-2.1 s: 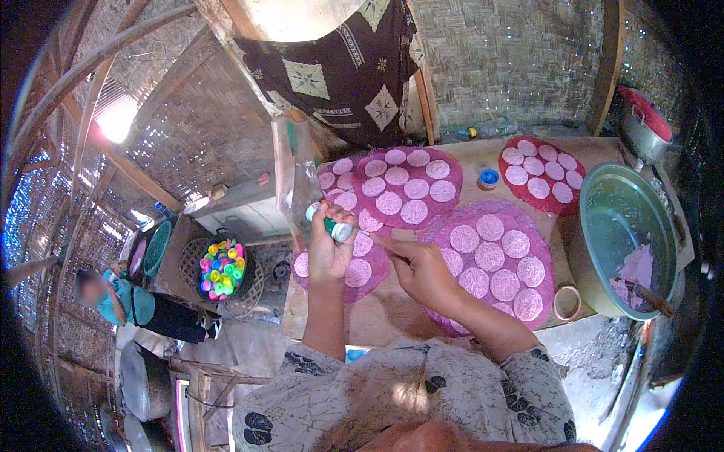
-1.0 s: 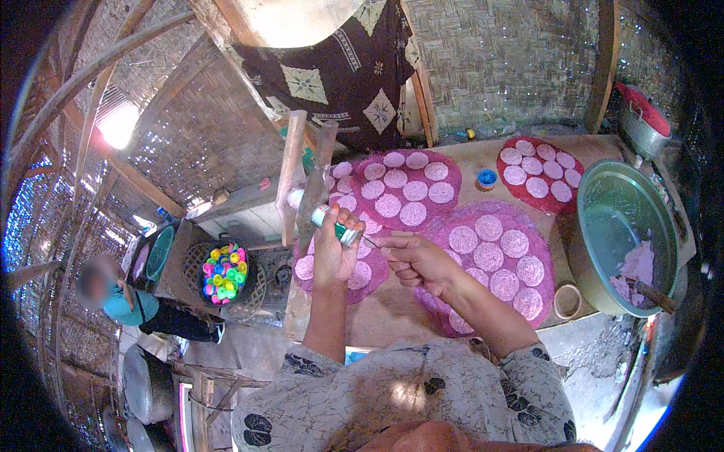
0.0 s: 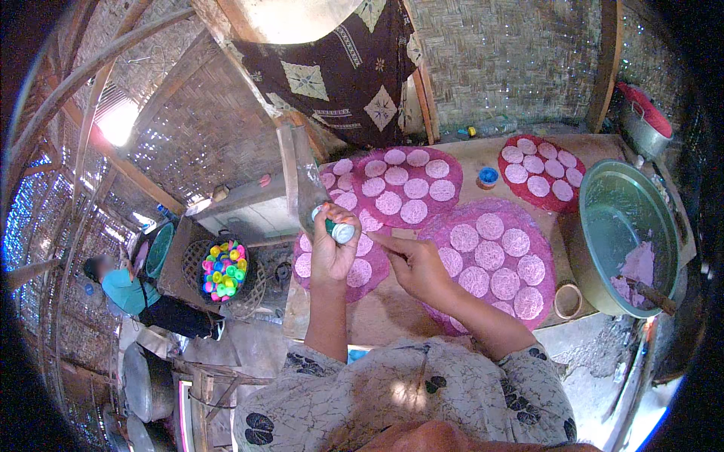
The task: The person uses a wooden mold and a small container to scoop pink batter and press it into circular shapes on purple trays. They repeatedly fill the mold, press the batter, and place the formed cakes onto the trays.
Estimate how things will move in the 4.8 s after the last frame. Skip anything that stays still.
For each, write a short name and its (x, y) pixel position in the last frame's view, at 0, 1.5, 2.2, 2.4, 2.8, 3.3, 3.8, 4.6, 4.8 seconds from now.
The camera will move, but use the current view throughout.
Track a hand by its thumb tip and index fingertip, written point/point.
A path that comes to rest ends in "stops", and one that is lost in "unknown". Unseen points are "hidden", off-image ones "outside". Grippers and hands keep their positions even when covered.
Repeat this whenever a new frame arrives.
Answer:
left hand: (322, 205)/(324, 209) (329, 204)/(331, 207) (332, 205)/(334, 206) (317, 203)/(319, 206) (302, 202)/(305, 206) (312, 201)/(315, 204) stops
right hand: (391, 252)/(373, 233) (383, 254)/(368, 234) (398, 257)/(379, 236) (404, 261)/(385, 237) (389, 262)/(365, 236) (382, 257)/(361, 231) (382, 256)/(361, 232) (381, 256)/(359, 235) (387, 260)/(363, 234)

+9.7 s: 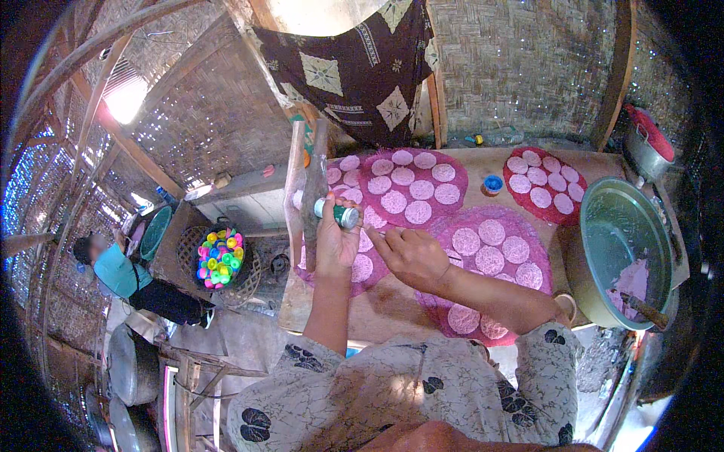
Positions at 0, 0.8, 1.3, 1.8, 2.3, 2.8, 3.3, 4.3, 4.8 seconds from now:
wooden dough press with green-white cylinder: (311, 202) (333, 195) (328, 189) (326, 189) (327, 190) (324, 190) (318, 187) (311, 189) (310, 192)
thin metal pick: (369, 229) (387, 223) (385, 217) (388, 240) (386, 240) (385, 239) (374, 237) (370, 230) (369, 232)
left hand: (326, 195)/(332, 200) (341, 192)/(350, 190) (331, 191)/(338, 185) (334, 196)/(340, 189) (335, 196)/(343, 188) (336, 197)/(342, 189) (339, 196)/(341, 191) (333, 197)/(336, 191) (334, 200)/(334, 192)
right hand: (390, 253)/(371, 228) (407, 247)/(387, 220) (406, 239)/(393, 218) (390, 245)/(376, 226) (386, 245)/(373, 226) (384, 244)/(373, 226) (380, 242)/(371, 230) (382, 250)/(371, 228) (380, 248)/(367, 230)

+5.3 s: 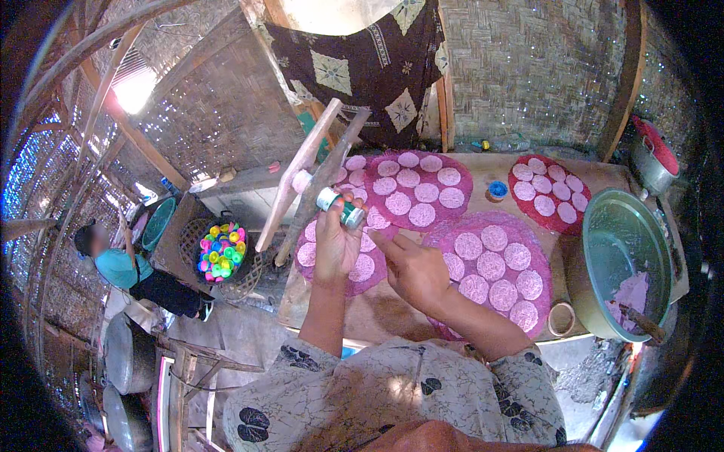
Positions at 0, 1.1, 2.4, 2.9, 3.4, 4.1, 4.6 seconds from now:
wooden dough press with green-white cylinder: (316, 191) (327, 192) (334, 194) (315, 192) (318, 193) (312, 195) (312, 194)

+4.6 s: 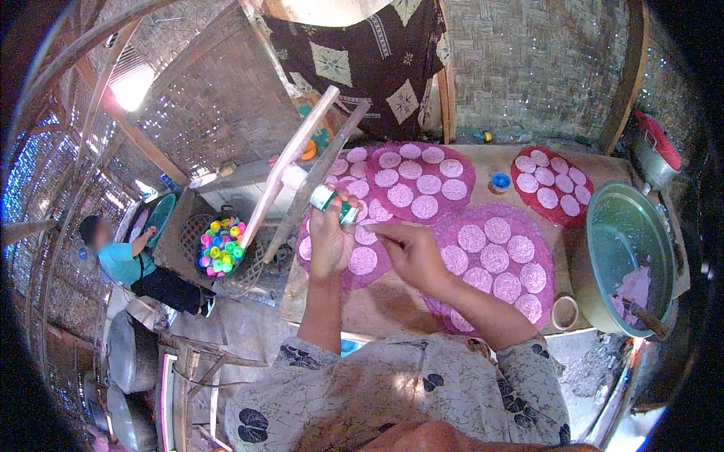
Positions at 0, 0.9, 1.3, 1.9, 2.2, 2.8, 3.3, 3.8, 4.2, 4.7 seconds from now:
wooden dough press with green-white cylinder: (310, 189) (315, 188) (322, 188) (323, 188) (308, 190) (308, 190) (308, 199) (297, 231) (335, 267) (400, 330)
thin metal pick: (369, 229) (371, 221) (364, 220) (365, 220) (368, 222) (368, 225) (374, 238) (407, 292) (394, 298) (394, 298)
left hand: (333, 199)/(333, 191) (319, 198)/(323, 188) (327, 194)/(333, 188) (328, 194)/(334, 188) (329, 194)/(333, 191) (332, 197)/(334, 193) (327, 207)/(329, 201) (287, 235)/(293, 228) (333, 281)/(347, 274) (386, 367)/(381, 334)
right hand: (378, 243)/(370, 217) (389, 239)/(373, 219) (386, 240)/(368, 218) (387, 243)/(369, 219) (385, 246)/(370, 221) (390, 250)/(374, 227) (385, 249)/(378, 238) (370, 308)/(370, 302) (418, 229)/(395, 214) (436, 260)/(427, 266)

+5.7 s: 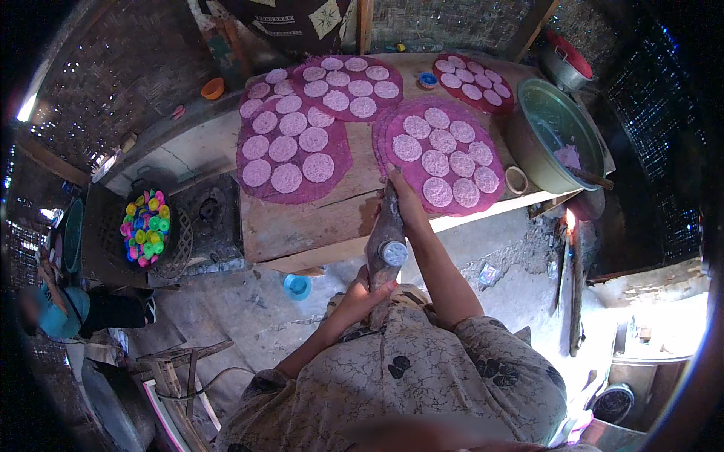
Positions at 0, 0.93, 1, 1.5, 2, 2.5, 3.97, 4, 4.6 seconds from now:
wooden dough press with green-white cylinder: (387, 244) (388, 244) (388, 245) (390, 239) (284, 239) (277, 253) (275, 247) stops
thin metal pick: (360, 198) (360, 198) (360, 198) (360, 198) (335, 203) (336, 212) (319, 242) stops
left hand: (392, 285)/(377, 263) (392, 283)/(382, 270) (392, 283)/(383, 270) (395, 276)/(384, 267) (309, 268)/(298, 263) (305, 275)/(276, 267) (300, 272)/(264, 261) stops
right hand: (393, 169)/(382, 182) (396, 170)/(384, 188) (396, 170)/(384, 190) (396, 166)/(381, 188) (347, 207)/(346, 199) (342, 217)/(332, 206) (350, 248)/(322, 240) (350, 248)/(321, 240) (346, 242)/(320, 234)

